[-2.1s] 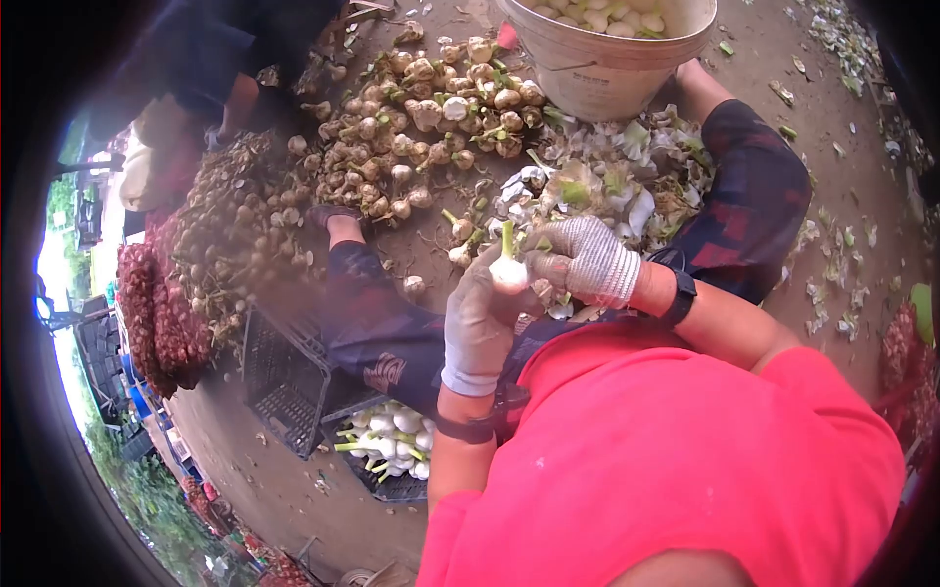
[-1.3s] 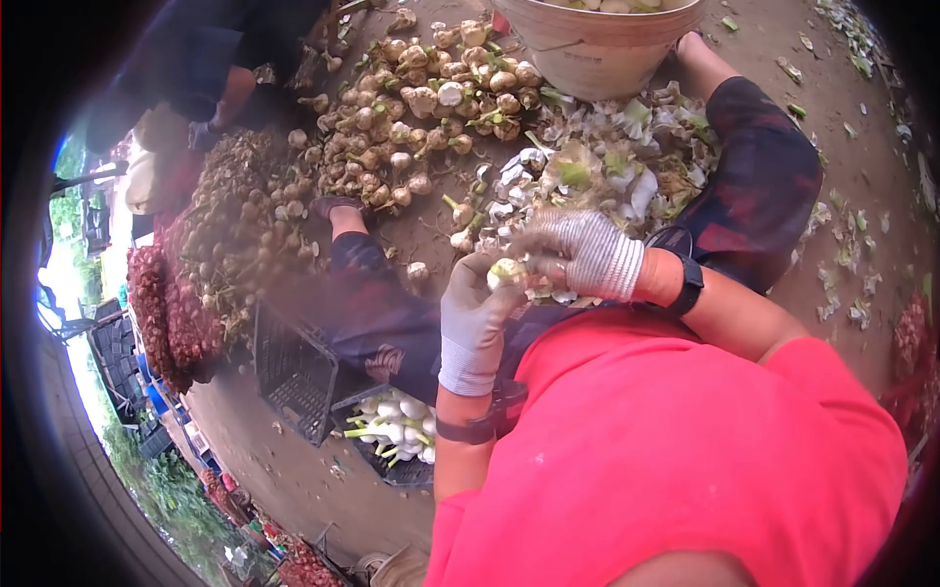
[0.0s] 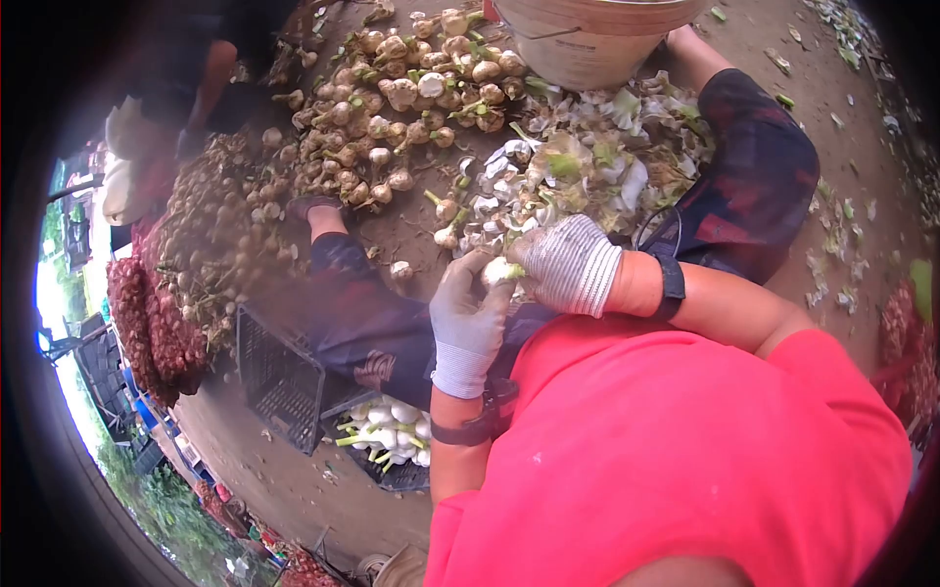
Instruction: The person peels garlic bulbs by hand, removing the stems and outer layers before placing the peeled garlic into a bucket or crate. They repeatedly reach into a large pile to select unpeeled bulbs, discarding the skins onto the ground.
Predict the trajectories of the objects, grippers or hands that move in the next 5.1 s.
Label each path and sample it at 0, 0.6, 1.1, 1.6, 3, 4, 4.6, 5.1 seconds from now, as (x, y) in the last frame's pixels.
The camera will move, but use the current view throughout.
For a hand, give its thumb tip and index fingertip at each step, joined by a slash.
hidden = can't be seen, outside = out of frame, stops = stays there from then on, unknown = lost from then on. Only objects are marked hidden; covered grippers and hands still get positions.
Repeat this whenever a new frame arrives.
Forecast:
garlic bulb with green stem: (499, 271) (508, 310) (499, 292) (512, 305) hidden hidden hidden hidden
garlic bulb with green stem: (446, 210) (446, 210) (446, 210) (446, 210) (508, 255) (470, 286) (466, 269) (454, 132)
left hand: (502, 283)/(486, 253) (520, 309)/(510, 276) (512, 295)/(510, 279) (522, 306)/(518, 290) (519, 268)/(491, 235) (430, 272)/(454, 270) (418, 258)/(442, 243) (445, 214)/(444, 190)
right hand: (529, 278)/(522, 262) (524, 276)/(534, 265) (532, 296)/(532, 281) (530, 267)/(535, 254) (516, 236)/(513, 248) (550, 244)/(563, 230) (519, 292)/(513, 286) (506, 149)/(452, 111)

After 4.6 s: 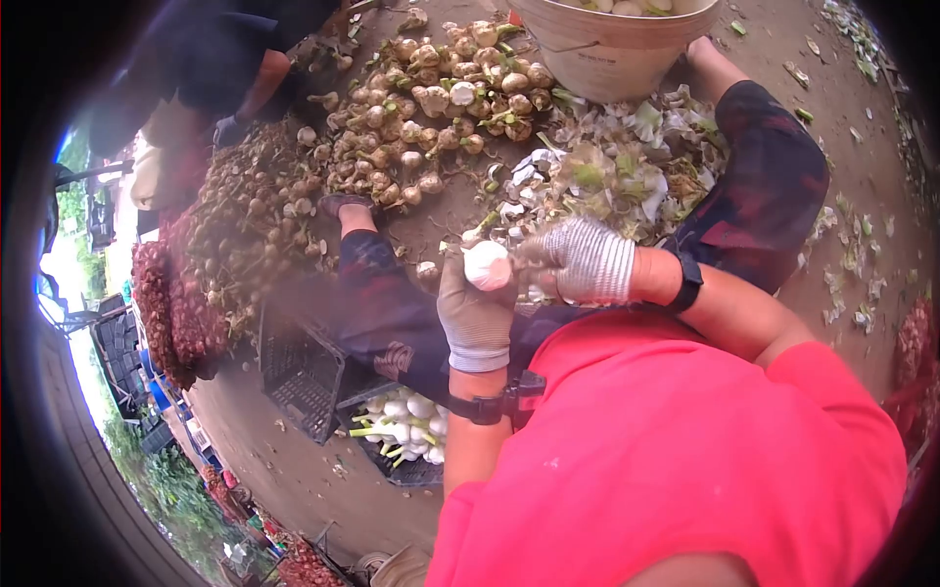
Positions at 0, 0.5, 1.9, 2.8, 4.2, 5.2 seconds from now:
garlic bulb with green stem: (488, 266) (465, 128) hidden hidden hidden hidden
garlic bulb with green stem: (472, 238) hidden (530, 281) (476, 282) (493, 223) hidden
left hand: (443, 252)/(466, 238) (470, 210)/(470, 188) (548, 292)/(511, 242) (420, 276)/(448, 264) (459, 244)/(481, 231) (501, 210)/(473, 184)
right hand: (534, 284)/(529, 279) (526, 152)/(479, 116) (550, 255)/(550, 265) (628, 328)/(623, 322) (567, 213)/(531, 177) (499, 156)/(482, 150)

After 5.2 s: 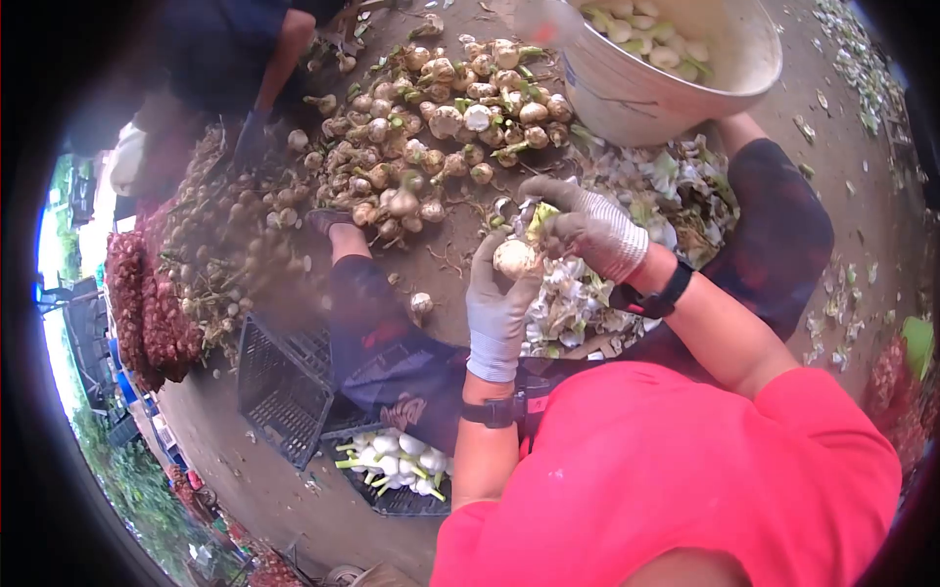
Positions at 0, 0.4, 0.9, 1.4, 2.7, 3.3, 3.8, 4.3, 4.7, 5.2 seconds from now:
garlic bulb with green stem: (515, 260) (560, 347) (561, 343) (545, 343) hidden hidden hidden hidden hidden hidden
garlic bulb with green stem: (420, 302) (420, 302) (420, 302) (420, 302) (420, 302) hidden hidden (566, 374) (576, 349) (534, 344)
left hand: (537, 275)/(503, 237) (569, 353)/(545, 325) (528, 358)/(532, 330) (533, 328)/(535, 325) (408, 375)/(379, 360) (467, 230)/(464, 226) (580, 387)/(577, 359) (581, 414)/(553, 362) (572, 373)/(554, 350) (502, 369)/(517, 357)
right hand: (548, 221)/(524, 207) (582, 322)/(584, 340) (602, 374)/(586, 382) (594, 345)/(583, 307) (598, 305)/(579, 294) (550, 239)/(543, 232) (589, 342)/(596, 356) (599, 385)/(584, 389) (609, 372)/(596, 377) (672, 307)/(667, 271)

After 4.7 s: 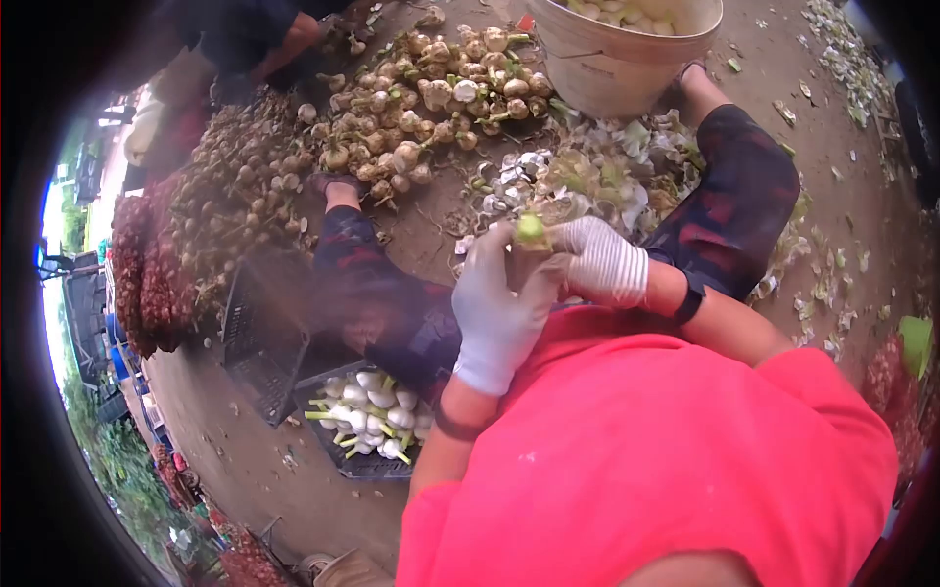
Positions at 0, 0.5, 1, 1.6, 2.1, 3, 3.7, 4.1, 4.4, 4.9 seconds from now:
garlic bulb with green stem: (529, 257) (496, 253) (504, 241) (410, 301) (352, 386) hidden hidden hidden hidden hidden
left hand: (511, 248)/(494, 226) (445, 240)/(461, 233) (524, 274)/(532, 246) (401, 325)/(383, 306) (347, 385)/(349, 388) (304, 404)/(301, 392) (281, 132)/(276, 140) (316, 111)/(304, 112) (361, 122)/(359, 121) (447, 132)/(444, 134)
right hand: (552, 259)/(540, 267) (623, 218)/(618, 188) (530, 254)/(539, 246) (613, 274)/(602, 280) (535, 234)/(506, 221) (564, 267)/(557, 258) (344, 62)/(349, 50) (330, 105)/(331, 97) (362, 118)/(365, 115) (431, 122)/(425, 116)

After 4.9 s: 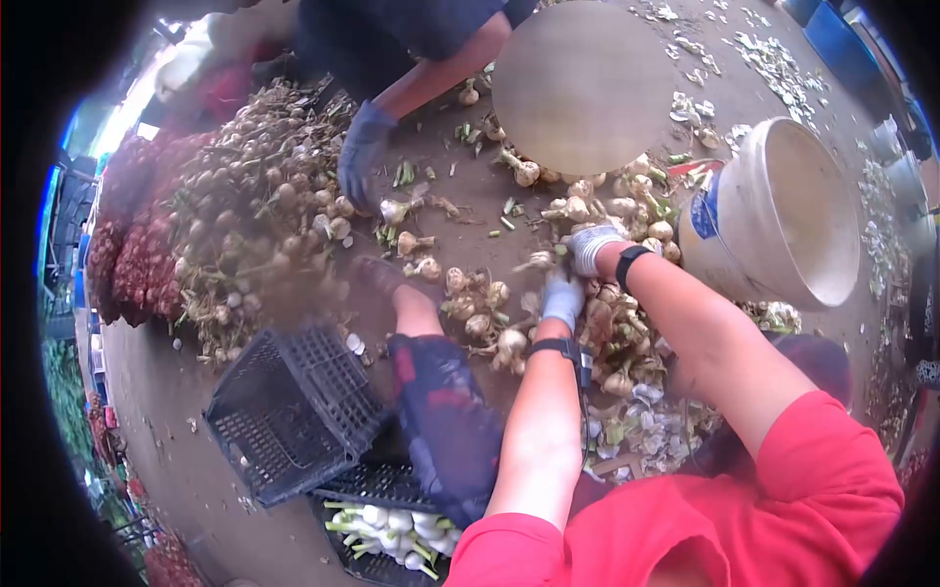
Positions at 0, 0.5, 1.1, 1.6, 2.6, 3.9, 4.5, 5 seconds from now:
large garlic bulb with green stem: hidden hidden hidden hidden (730, 542) (698, 499) (713, 495) (662, 497)
bunch of unpeeled garlic bulbs: hidden (556, 157) (524, 167) (623, 254) hidden hidden hidden hidden
left hand: (575, 271)/(562, 264) (378, 200)/(368, 202) (461, 139)/(455, 128) (608, 216)/(597, 211) (733, 550)/(742, 513) (691, 506)/(721, 486) (703, 511)/(693, 491) (637, 506)/(662, 486)
right hand: (581, 268)/(566, 249) (565, 91)/(570, 79) (516, 119)/(525, 117) (625, 217)/(622, 210) (827, 531)/(823, 516) (705, 482)/(697, 492) (705, 522)/(700, 515) (767, 529)/(760, 524)

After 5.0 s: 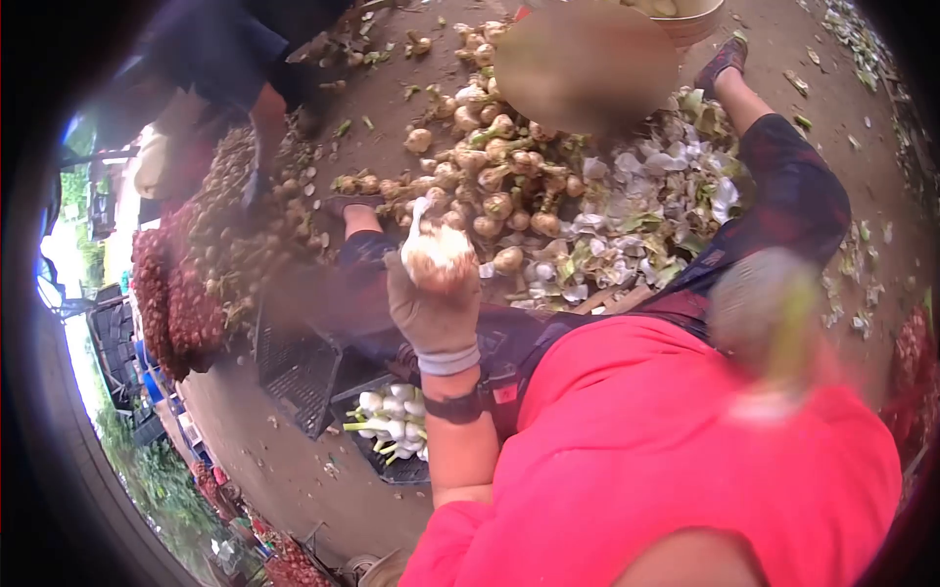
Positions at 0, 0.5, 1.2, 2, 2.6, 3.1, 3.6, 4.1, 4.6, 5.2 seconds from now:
large garlic bulb with green stem: (439, 260) (561, 284) (559, 307) (481, 279) (514, 272) (421, 370) hidden hidden hidden hidden
garlic bulb with green stem: hidden hidden hidden hidden hidden hidden (545, 222) (545, 222) (555, 219) (560, 251)
left hand: (393, 264)/(421, 243) (542, 285)/(551, 278) (511, 324)/(500, 310) (438, 297)/(454, 256) (469, 287)/(480, 252) (410, 387)/(403, 375) (589, 291)/(579, 277) (578, 229)/(572, 220) (566, 223)/(536, 207) (576, 269)/(540, 204)
right hand: (694, 320)/(683, 316) (591, 273)/(570, 249) (610, 248)/(608, 242) (643, 288)/(617, 281) (561, 292)/(558, 296) (665, 239)/(666, 228) (557, 283)/(551, 255) (551, 236)/(549, 217) (596, 185)/(592, 190) (556, 222)/(558, 245)

